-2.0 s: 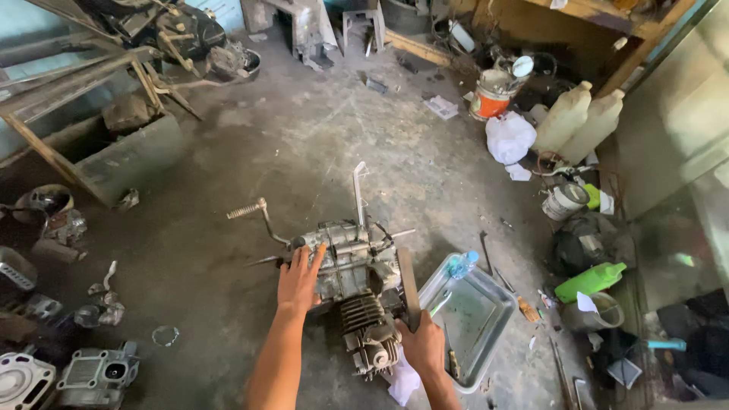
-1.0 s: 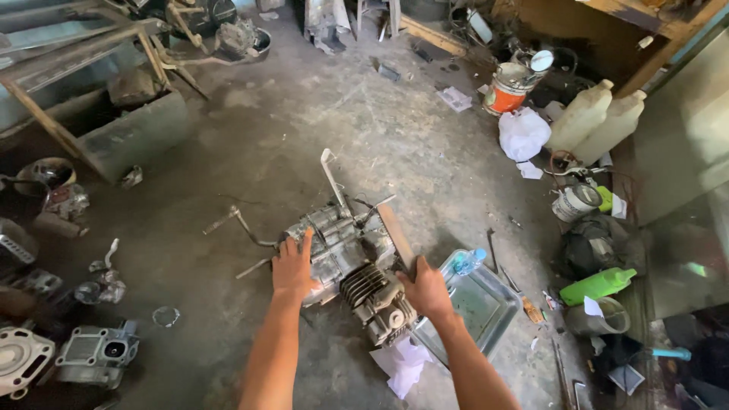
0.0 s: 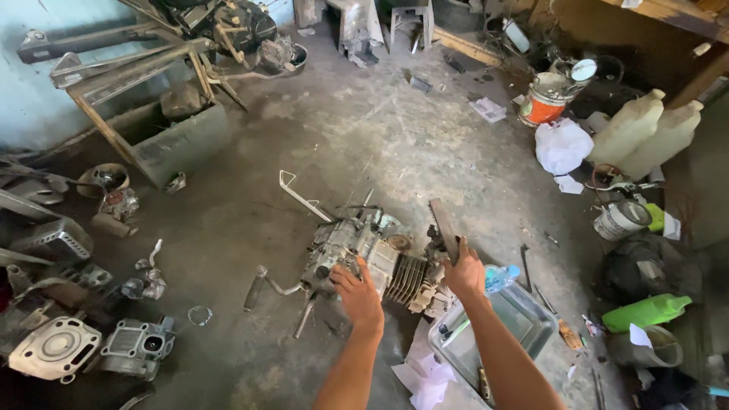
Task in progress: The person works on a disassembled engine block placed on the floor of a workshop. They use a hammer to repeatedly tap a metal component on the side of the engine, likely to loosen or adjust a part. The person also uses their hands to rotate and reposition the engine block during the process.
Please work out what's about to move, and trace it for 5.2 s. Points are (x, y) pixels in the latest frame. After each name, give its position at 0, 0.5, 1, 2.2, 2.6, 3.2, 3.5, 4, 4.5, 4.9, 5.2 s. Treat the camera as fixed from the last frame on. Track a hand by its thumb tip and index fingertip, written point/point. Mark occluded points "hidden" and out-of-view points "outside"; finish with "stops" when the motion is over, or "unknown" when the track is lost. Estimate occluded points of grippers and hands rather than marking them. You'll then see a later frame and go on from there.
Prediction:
motorcycle engine block: (370, 262) (370, 264) (371, 264) (366, 263) (363, 259) (364, 251) (372, 255) (382, 253) (382, 249) stops
wooden-handled wire brush: (447, 233) (446, 230) (422, 272) (420, 288) (407, 292) (428, 278) (434, 270) (482, 270) (505, 256) (496, 232) (493, 214)
left hand: (363, 278)/(356, 258) (372, 276)/(342, 249) (307, 256)/(280, 241) (291, 273)/(283, 276) (308, 279)/(304, 281) (373, 308)/(371, 303) (404, 305)/(403, 304) (446, 279)/(443, 278) (393, 258)/(383, 242) (366, 268)/(370, 241) (367, 276)/(371, 245)
right hand: (442, 261)/(463, 240) (444, 256)/(464, 238) (427, 302)/(440, 280) (408, 309)/(416, 323) (382, 310)/(400, 318) (413, 292)/(420, 305) (430, 290)/(431, 301) (482, 290)/(477, 312) (478, 273)/(480, 279) (474, 258)/(481, 263) (476, 239)/(483, 244)

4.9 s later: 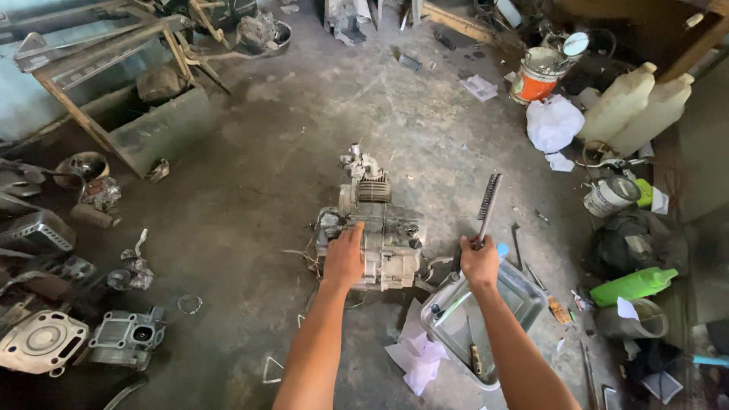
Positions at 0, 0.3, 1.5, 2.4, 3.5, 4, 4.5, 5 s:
motorcycle engine block: (370, 233) (369, 229) (369, 225) (369, 219) stops
wooden-handled wire brush: (486, 212) (483, 194) (393, 276) (403, 256) (403, 264) (406, 252) (413, 248) (413, 249)
left hand: (356, 252)/(360, 225) (358, 259)/(361, 229) (362, 256)/(364, 223) (367, 255)/(371, 226) (362, 260)/(373, 235) (367, 258)/(369, 223) (380, 257)/(381, 226) (381, 264)/(381, 235)
right hand: (465, 239)/(472, 244) (466, 220)/(474, 225) (392, 311)/(399, 285) (394, 287)/(407, 262) (386, 288)/(406, 271) (392, 274)/(411, 257) (398, 271)/(413, 251) (397, 279)/(404, 261)

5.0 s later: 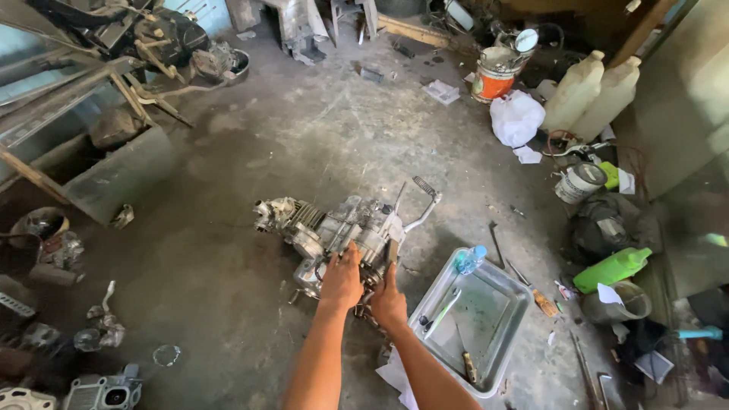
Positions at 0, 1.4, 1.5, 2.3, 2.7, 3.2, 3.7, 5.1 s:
wooden-handled wire brush: (392, 261) (388, 261) (394, 268) (399, 263) (390, 276) (387, 275) (397, 263) (380, 272)
right hand: (380, 293)/(385, 274) (373, 294)/(388, 270) (383, 296)/(399, 272) (391, 294)/(403, 268) (376, 310)/(394, 282) (370, 308)/(389, 283) (384, 293)/(401, 268) (365, 306)/(386, 281)

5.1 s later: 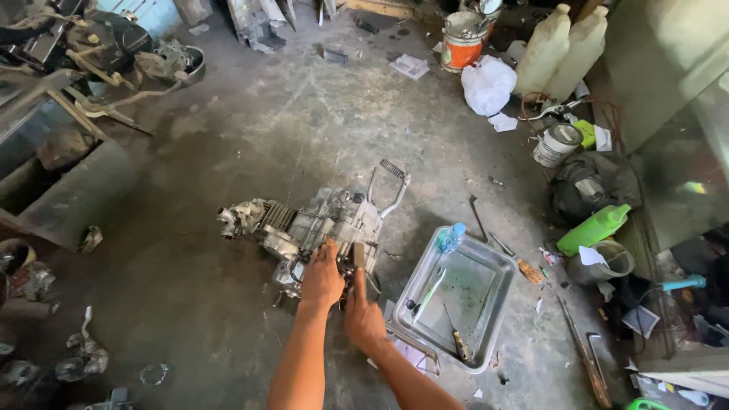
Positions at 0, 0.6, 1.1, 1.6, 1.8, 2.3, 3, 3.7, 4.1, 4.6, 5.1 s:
wooden-handled wire brush: (359, 265) (360, 266) (358, 264) (373, 268) (373, 263) (376, 274) (377, 273) (379, 269) (380, 248) (376, 278) (376, 271)
right hand: (347, 302)/(365, 274) (348, 302)/(366, 275) (347, 299)/(363, 271) (363, 304)/(378, 275) (361, 294)/(378, 270) (362, 306)/(381, 280) (361, 303)/(381, 279) (369, 300)/(382, 274) (377, 276)/(384, 250) (363, 313)/(380, 283) (364, 303)/(383, 277)

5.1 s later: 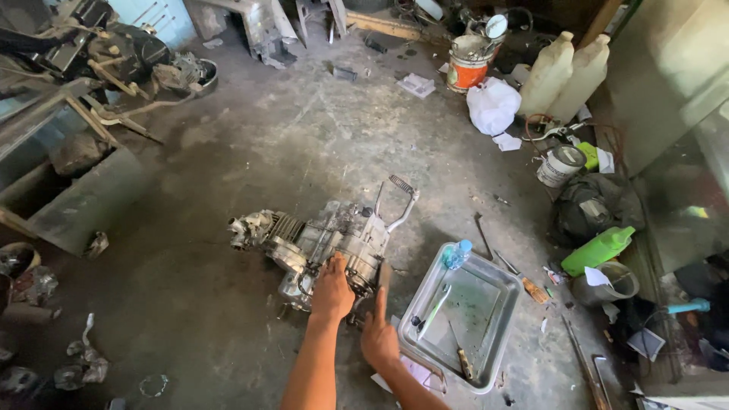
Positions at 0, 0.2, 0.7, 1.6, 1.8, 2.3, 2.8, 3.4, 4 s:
wooden-handled wire brush: (383, 285) (380, 290) (382, 283) (380, 264) (385, 266) (376, 265) (387, 261) stops
right hand: (369, 317)/(389, 291) (366, 323)/(383, 295) (368, 317)/(386, 289) (377, 285)/(382, 266) (378, 284)/(383, 264) (368, 288)/(374, 267) (385, 290)/(389, 264) (378, 286)/(386, 266) (383, 290)/(387, 266)

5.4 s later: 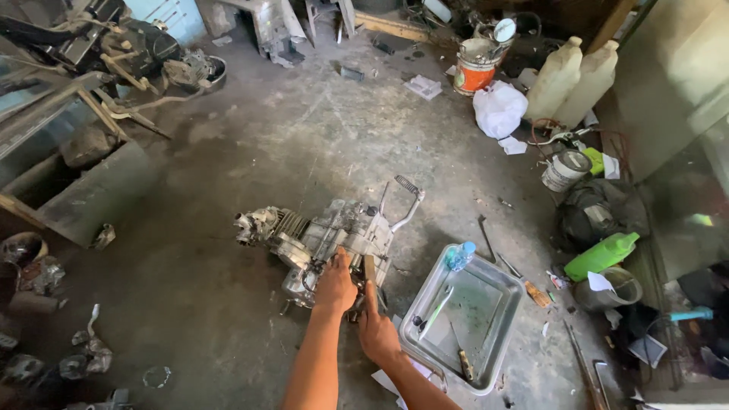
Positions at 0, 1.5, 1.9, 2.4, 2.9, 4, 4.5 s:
wooden-handled wire brush: (370, 278) (384, 278) (389, 277) (384, 281) (380, 275) (380, 264) (378, 268)
left hand: (344, 283)/(340, 250) (349, 278)/(346, 253) (346, 264)/(327, 240) (346, 261)/(321, 243) (343, 267)/(325, 242) (339, 274)/(324, 242) (337, 280)/(325, 250)
right hand: (364, 318)/(375, 284) (396, 290)/(397, 291) (401, 285)/(406, 292) (393, 290)/(396, 291) (389, 283)/(389, 284) stops

